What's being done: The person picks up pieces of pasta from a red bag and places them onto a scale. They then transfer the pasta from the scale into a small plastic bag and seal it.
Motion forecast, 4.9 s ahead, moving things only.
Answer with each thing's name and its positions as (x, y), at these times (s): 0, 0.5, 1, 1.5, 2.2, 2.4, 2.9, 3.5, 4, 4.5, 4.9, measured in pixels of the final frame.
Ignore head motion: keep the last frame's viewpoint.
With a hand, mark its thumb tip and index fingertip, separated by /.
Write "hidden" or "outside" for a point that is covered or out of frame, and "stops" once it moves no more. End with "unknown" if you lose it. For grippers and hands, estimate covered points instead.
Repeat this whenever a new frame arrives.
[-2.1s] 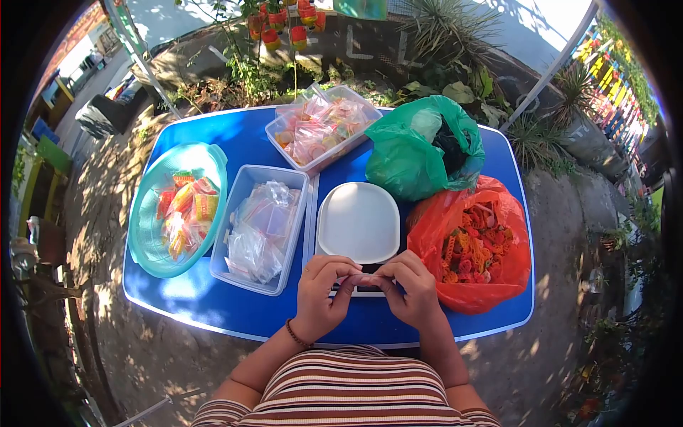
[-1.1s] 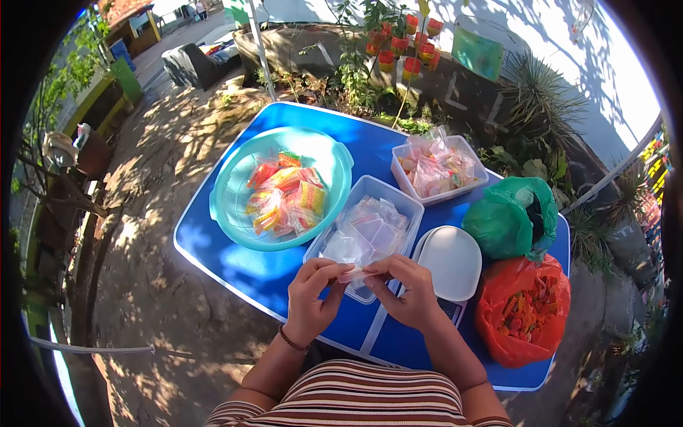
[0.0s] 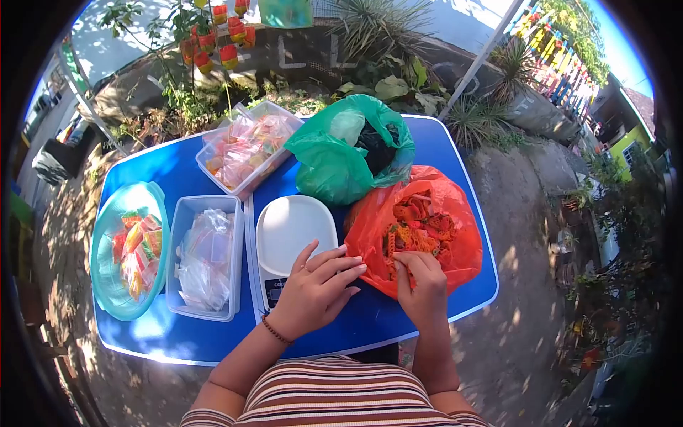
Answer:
green spiral pasta piece: hidden hidden hidden (356, 252) (299, 243) stops
orange spiral pasta piece: hidden hidden hidden (358, 231) (302, 230) stops
orange spiral pasta piece: hidden hidden hidden hidden hidden hidden (399, 233) (292, 250) stops
left hand: (351, 293)/(362, 271) (363, 299)/(374, 279) (365, 305)/(376, 282) (342, 302)/(349, 297) (314, 297)/(315, 291) (315, 298)/(317, 291) (327, 299)/(330, 292) (294, 287)/(292, 278) (266, 270)/(271, 262) stops
right hand: (396, 266)/(393, 256) (401, 258)/(403, 248) (386, 236)/(396, 231) (353, 259)/(354, 245) (315, 236)/(311, 215) (395, 229)/(396, 220) (399, 245)/(410, 230) (300, 246)/(312, 237) (362, 232)/(363, 225) (387, 253)/(389, 238) (389, 252)/(389, 236)

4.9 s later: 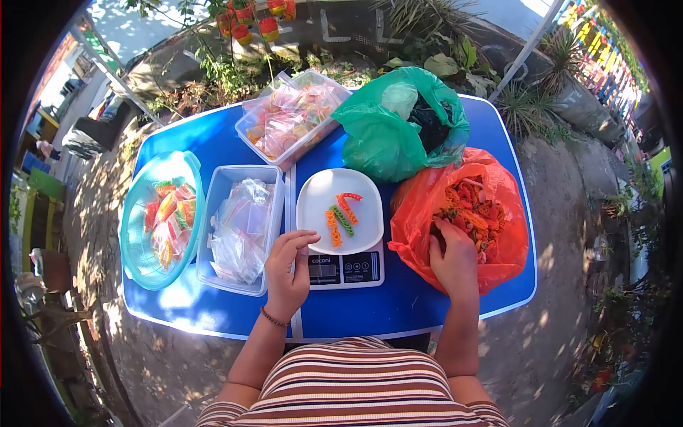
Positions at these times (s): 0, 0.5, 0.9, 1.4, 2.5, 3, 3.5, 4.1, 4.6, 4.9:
red pasta piece: (351, 196) (351, 196) (402, 208) (467, 225) hidden hidden hidden hidden hidden hidden
white spiral pasta piece: hidden hidden hidden hidden hidden hidden hidden hidden (466, 215) (359, 219)
left hand: (303, 246)/(315, 238) (300, 248)/(312, 240) (310, 254)/(321, 247) (335, 256)/(346, 246) (316, 257)/(322, 250) (335, 263)/(343, 254) (333, 259)/(339, 250) (330, 261)/(336, 252) (326, 261)/(331, 251) (317, 262)/(321, 252)
right hand: (435, 237)/(437, 220) (433, 222)/(434, 212) (344, 212)/(344, 203) (468, 232)/(467, 220) (434, 227)/(440, 219) (445, 202)/(449, 184) (453, 202)/(452, 189) (443, 188)/(447, 179) (479, 218)/(484, 220) (376, 230)/(376, 219)

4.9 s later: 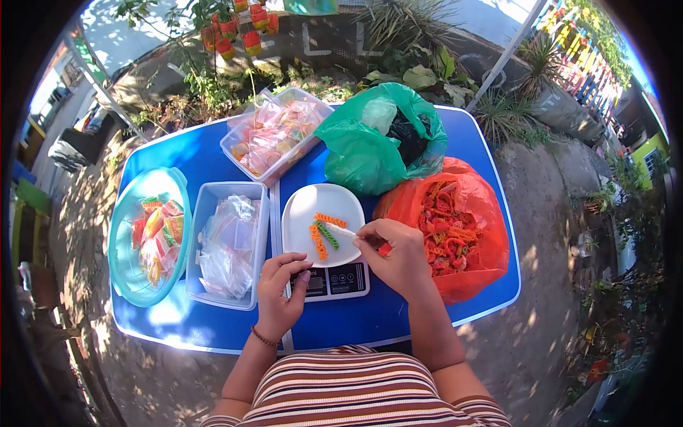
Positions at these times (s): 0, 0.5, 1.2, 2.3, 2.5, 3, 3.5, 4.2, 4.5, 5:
white spiral pasta piece: (343, 232) (337, 237) (337, 237) (337, 237) (337, 237) (337, 237) (337, 237) (337, 237) (337, 237) (323, 248)
small clear zip bag: hidden hidden hidden hidden hidden (233, 232) (315, 282) (319, 301) (319, 304) (310, 298)
small clear zip bag: hidden hidden hidden (200, 225) (198, 210) (198, 210) (198, 210) (198, 210) (198, 210) hidden
left hand: (304, 275)/(307, 265) (297, 281)/(300, 270) (227, 267)/(214, 257) (198, 242)/(187, 231) (210, 244)/(197, 222) (240, 241)/(239, 231) (312, 279)/(319, 273) (324, 282)/(328, 278) (322, 283)/(325, 278) (316, 281)/(314, 274)
right hand: (359, 242)/(359, 231) (358, 251)/(359, 241) (278, 292)/(276, 287) (311, 294)/(309, 289) (312, 294)/(310, 290) (318, 295)/(317, 290) (328, 281)/(328, 271) (332, 283)/(331, 277) (346, 253)/(346, 246) (341, 259)/(342, 250)

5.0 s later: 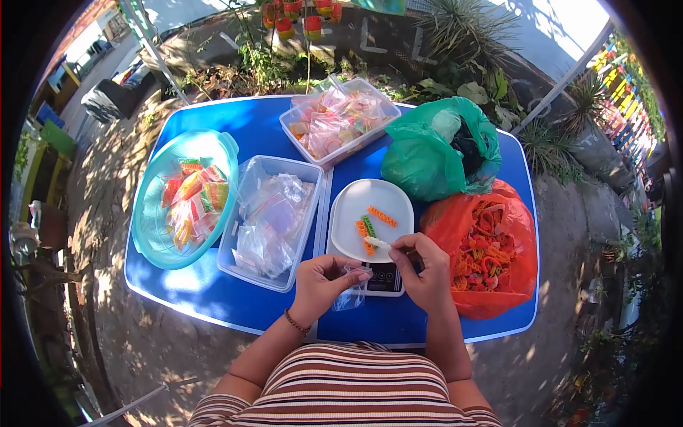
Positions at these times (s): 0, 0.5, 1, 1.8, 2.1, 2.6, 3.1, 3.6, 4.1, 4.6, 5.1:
orange spiral pasta piece: (364, 237) (364, 237) (364, 237) (364, 237) (364, 237) (364, 237) (364, 237) (373, 233) (385, 268) (378, 274) (358, 295)
white spiral pasta piece: (378, 243) (376, 276) (377, 272) (373, 282) (381, 281) (370, 302) (361, 297) (343, 296) (347, 297) (367, 302) hidden
small clear zip bag: (351, 290) (351, 298) (360, 295) (365, 289) (368, 302) (368, 295) (358, 287) (347, 285) (353, 288) (369, 293) (362, 291)
left hand: (362, 275)/(359, 268) (371, 287)/(364, 278) (364, 275)/(372, 269) (364, 276)/(371, 267) (374, 291)/(377, 284) (372, 282)/(373, 281) (357, 274)/(359, 268) (351, 272)/(350, 265) (362, 281)/(360, 270) (366, 274)/(375, 274) (362, 267)/(375, 264)
right hand: (392, 257)/(395, 249) (399, 272)/(396, 267) (389, 265)/(395, 257) (375, 281)/(379, 274) (388, 279)/(394, 275) (383, 292)/(388, 287) (379, 263)/(384, 256) (386, 245)/(386, 239) (407, 264)/(402, 259) (386, 272)/(393, 263) (373, 290)/(374, 281)

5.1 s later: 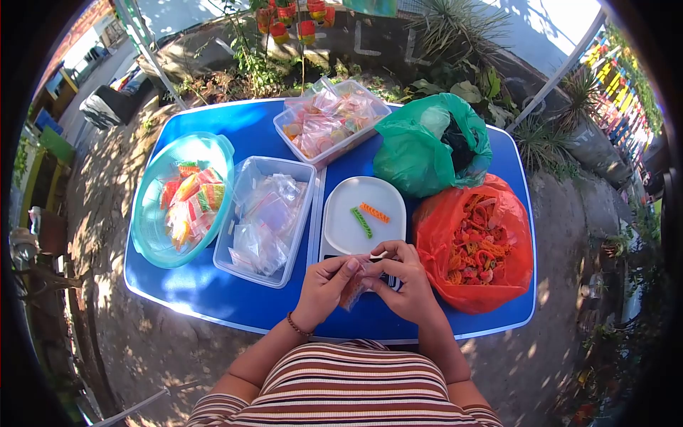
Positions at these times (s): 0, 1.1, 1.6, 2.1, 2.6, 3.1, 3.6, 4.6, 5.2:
green spiral pasta piece: (362, 222) (373, 254) (371, 266) (348, 287) (337, 286) (343, 285) (350, 284) (367, 277) (370, 278)
orange spiral pasta piece: (375, 212) (375, 212) (375, 212) (375, 212) (367, 226) (375, 257) (358, 271) hidden hidden
small clear zip bag: (354, 285) (352, 280) (364, 293) (359, 283) (348, 278) (363, 282) (359, 283) (369, 277) (367, 279)
left hand: (353, 260)/(368, 258) (355, 272)/(353, 266) (367, 281)/(370, 277) (359, 267)/(366, 265) (348, 267)/(353, 259) (362, 273)/(369, 268) (351, 260)/(365, 255) (360, 270)/(360, 264) (367, 276)/(363, 272)
right hand: (366, 283)/(366, 275) (398, 256)/(399, 247) (377, 269)/(378, 263) (384, 242)/(378, 237) (382, 235)/(378, 222) (382, 255)/(387, 247) (368, 267)/(370, 261) (387, 271)/(391, 269) (375, 275)/(380, 272)

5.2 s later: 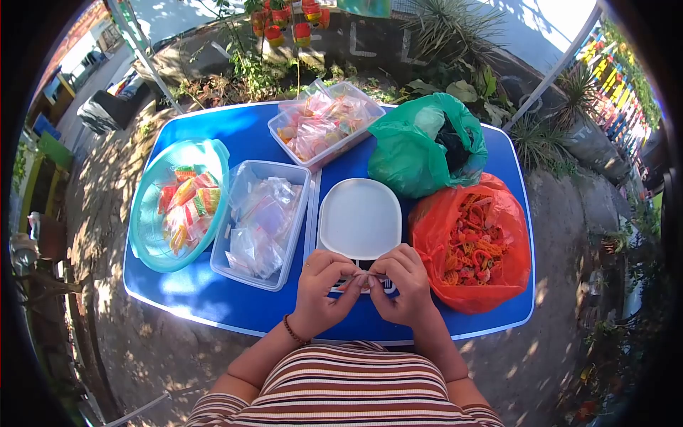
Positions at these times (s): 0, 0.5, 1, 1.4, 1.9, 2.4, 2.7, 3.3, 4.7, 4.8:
green spiral pasta piece: (363, 281) (365, 281) (273, 271) (209, 259) hidden hidden hidden hidden hidden hidden
small clear zip bag: (362, 281) (368, 280) (319, 272) (212, 264) hidden hidden hidden hidden hidden hidden
left hand: (362, 278)/(358, 274) (354, 274)/(354, 265) (314, 288)/(306, 268) (213, 279)/(201, 265) (242, 271)/(231, 245) (395, 285)/(411, 263) (434, 286)/(455, 266) (437, 296)/(441, 279) (425, 294)/(437, 279) (425, 295)/(437, 280)
right hand: (370, 277)/(375, 274) (373, 287)/(379, 279) (332, 274)/(330, 264) (228, 271)/(215, 261) (253, 269)/(234, 249) (433, 279)/(440, 265) (466, 280)/(472, 268) (493, 258)/(492, 251) (473, 226)/(468, 224) (477, 234)/(475, 228)

